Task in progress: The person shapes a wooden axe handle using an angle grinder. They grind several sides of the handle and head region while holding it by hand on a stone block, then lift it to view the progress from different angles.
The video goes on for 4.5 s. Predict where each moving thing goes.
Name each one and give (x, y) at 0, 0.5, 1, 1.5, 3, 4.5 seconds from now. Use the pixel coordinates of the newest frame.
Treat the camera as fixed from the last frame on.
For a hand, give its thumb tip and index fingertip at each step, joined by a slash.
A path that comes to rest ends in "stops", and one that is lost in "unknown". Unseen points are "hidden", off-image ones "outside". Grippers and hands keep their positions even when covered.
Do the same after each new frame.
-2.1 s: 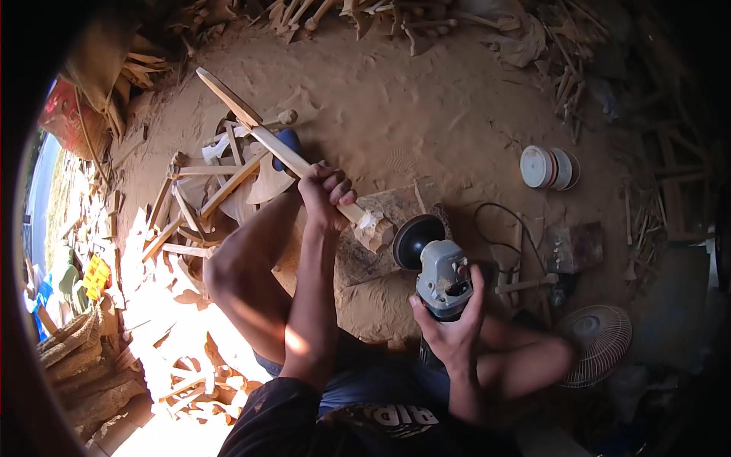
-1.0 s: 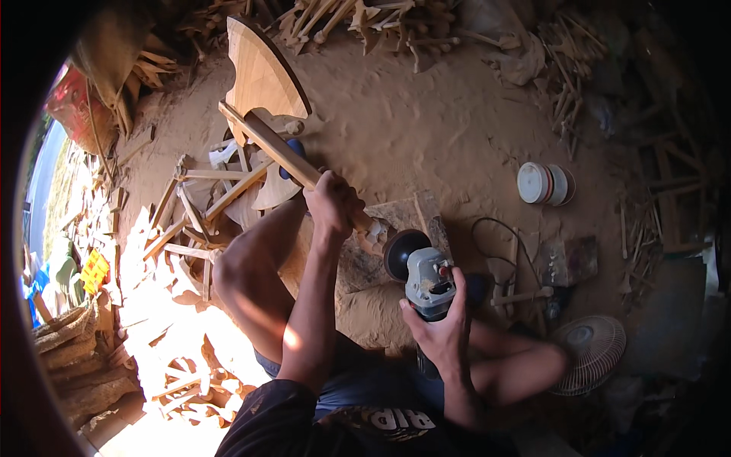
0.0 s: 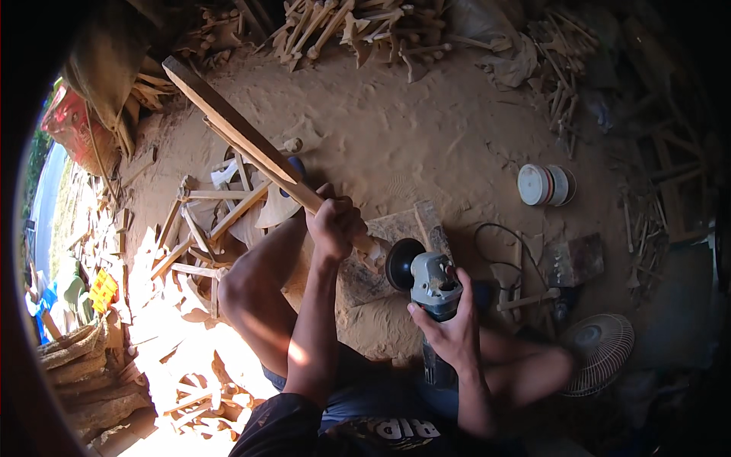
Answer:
wooden axe: (274, 171) (278, 170) (275, 174) (298, 171) (283, 177) (410, 246)
angle grinder: (435, 288) (432, 289) (440, 285) (426, 291) (443, 291) (491, 279)
left hand: (340, 203)/(329, 205) (348, 207)/(330, 213) (343, 207)/(327, 213) (358, 216)/(346, 217) (333, 199)/(331, 205) (372, 262)/(361, 254)
right hand: (413, 309)/(455, 269) (409, 308)/(450, 268) (416, 306)/(461, 264) (407, 310)/(446, 264) (422, 310)/(466, 270) (469, 291)/(511, 264)

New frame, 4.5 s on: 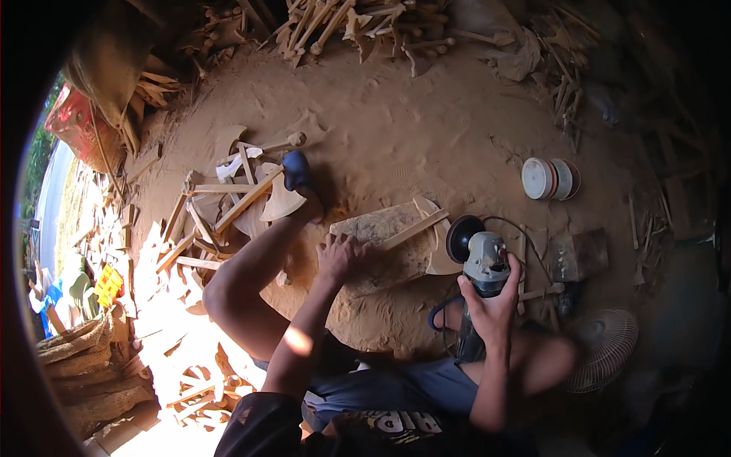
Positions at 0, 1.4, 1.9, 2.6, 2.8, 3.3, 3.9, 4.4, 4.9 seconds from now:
wooden axe: (404, 235) (385, 254) (397, 247) (401, 247) (389, 251) (395, 247) (412, 265) (373, 269) (400, 259)
angle grinder: (485, 267) (423, 251) (389, 263) (466, 238) (423, 248) (483, 237) (554, 245) (397, 265) (360, 282)
left hand: (367, 252)/(355, 245) (326, 261)/(326, 277) (320, 259)/(324, 278) (323, 262)/(322, 278) (317, 261)/(320, 277) (317, 264)/(320, 277) (332, 275)/(339, 287) (321, 267)/(328, 279) (329, 266)/(334, 282)
right hand: (462, 279)/(506, 251) (412, 267)/(437, 233) (384, 286)/(405, 245) (453, 249)/(483, 223) (418, 266)/(443, 233) (468, 244)/(498, 227) (540, 241)/(571, 240) (391, 287)/(413, 246) (361, 306)/(374, 263)

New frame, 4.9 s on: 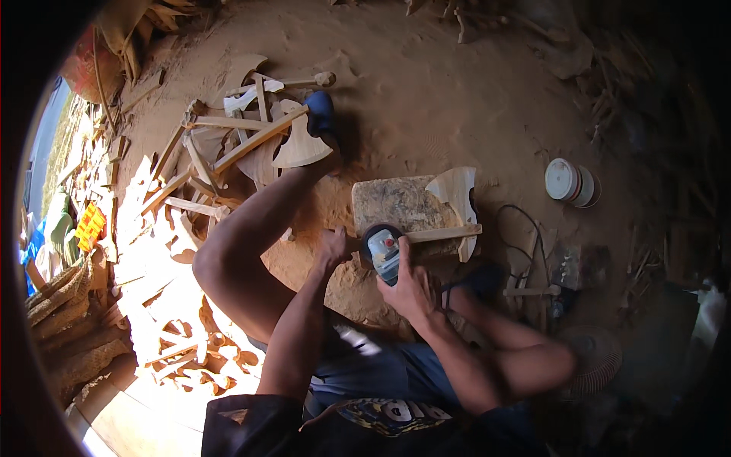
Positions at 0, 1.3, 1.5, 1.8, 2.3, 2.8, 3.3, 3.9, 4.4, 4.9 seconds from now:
wooden axe: (425, 235) (425, 233) (421, 233) (415, 237) (421, 230) (428, 213) (390, 235) (368, 168) (374, 110) (381, 184)
angle grinder: (386, 256) (389, 255) (382, 258) (460, 249) (517, 253) (556, 263) (469, 247) (539, 264) (520, 269) (441, 253)
left hand: (348, 228)/(349, 246) (339, 225)/(343, 243) (333, 227)/(337, 245) (338, 229)/(341, 248) (344, 231)/(331, 223) (431, 234)/(419, 231) (402, 255)/(397, 247) (339, 89)/(397, 114) (368, 172)/(371, 160) (390, 186)/(389, 196)
right hand: (382, 281)/(405, 238) (382, 277)/(408, 235) (381, 284)/(404, 242) (449, 265)/(480, 238) (502, 257)/(537, 248) (540, 263)/(571, 259) (447, 268)/(493, 235) (516, 269)/(557, 256) (496, 278)/(541, 259) (427, 277)/(464, 236)

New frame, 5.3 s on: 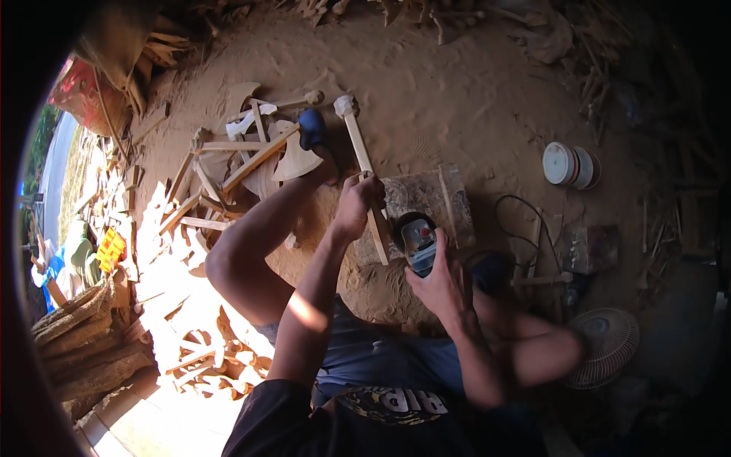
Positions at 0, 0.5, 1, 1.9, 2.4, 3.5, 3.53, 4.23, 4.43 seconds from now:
wooden axe: (369, 183) (371, 177) (371, 178) (411, 208) (407, 233) (402, 238) stops
angle grinder: (419, 246) (417, 236) (419, 241) (508, 232) (439, 214) (432, 200) (430, 204) (428, 209) (428, 202)
left hand: (375, 183)/(377, 187) (382, 185)/(382, 196) (384, 181)/(383, 190) (408, 158)/(398, 153) (404, 214)/(389, 203) (406, 215)/(391, 203) (404, 215)/(390, 203) (403, 214)/(397, 197) (401, 216)/(397, 200)
right hand: (410, 271)/(439, 228) (408, 262)/(437, 219) (414, 262)/(440, 221) (488, 247)/(533, 225) (414, 234)/(463, 205) (413, 218)/(456, 183) (411, 223)/(455, 188) (412, 232)/(449, 197) (414, 226)/(449, 190)

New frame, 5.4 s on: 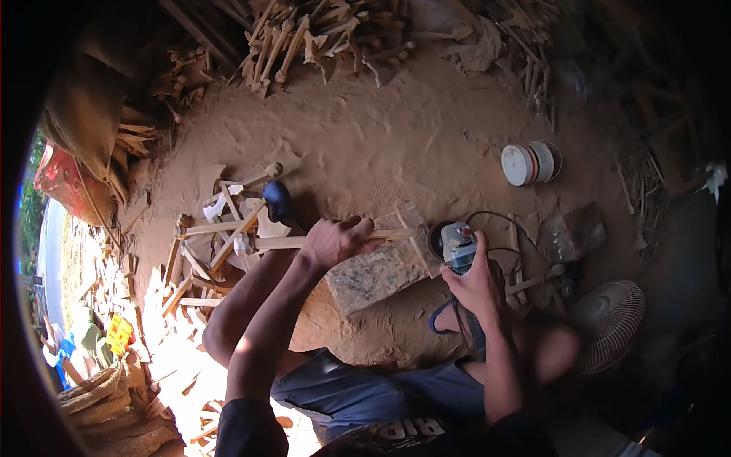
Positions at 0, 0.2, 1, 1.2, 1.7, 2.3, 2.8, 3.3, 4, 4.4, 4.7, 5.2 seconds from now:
wooden axe: (348, 239) (352, 246) (350, 250) (349, 250) (361, 261) (396, 267) (359, 241) (391, 256) (386, 245) (402, 235) stops
angle grinder: (459, 248) (426, 250) (415, 257) (418, 260) (460, 264) (492, 267) (507, 261) (469, 265) (485, 283) (483, 281) (444, 295) (478, 278)
left hand: (376, 238)/(356, 229) (375, 248)/(356, 239) (377, 251)/(356, 244) (377, 250)/(357, 242) (383, 214)/(366, 208) (379, 282)/(386, 267) (355, 255)/(368, 278) (381, 270)/(372, 271) (379, 264)/(384, 243) (394, 253)/(402, 232) stops
right hand: (444, 270)/(479, 231) (418, 268)/(448, 229) (408, 276)/(436, 240) (407, 279)/(437, 242) (442, 279)/(477, 255) (472, 274)/(506, 257) (488, 266)/(522, 253) (448, 281)/(481, 246) (463, 292)/(499, 272) (463, 291)/(499, 272) (432, 312)/(459, 284) (463, 288)/(494, 270)

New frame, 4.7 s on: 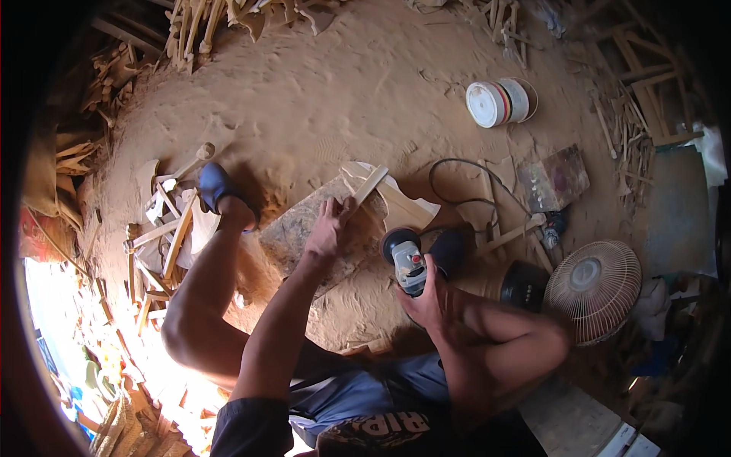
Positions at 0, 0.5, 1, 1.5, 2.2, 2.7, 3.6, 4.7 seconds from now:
wooden axe: (354, 200) (353, 202) (351, 202) (353, 203) (352, 202) (354, 201) (345, 264) (352, 262)
angle grinder: (410, 267) (448, 243) (405, 267) (459, 218) (408, 264) (455, 231) (386, 246) (389, 228)
left hand: (351, 228)/(353, 198) (346, 226)/(352, 198) (347, 225)/(351, 200) (345, 225)/(350, 198) (343, 225)/(352, 199) (340, 229)/(348, 199) (367, 280)/(371, 296) (371, 280)/(373, 289)
right hand: (399, 288)/(427, 253) (431, 256)/(468, 231) (399, 286)/(425, 250) (441, 229)/(475, 208) (398, 282)/(426, 249) (439, 241)/(477, 220) (381, 269)/(397, 219) (381, 246)/(395, 200)

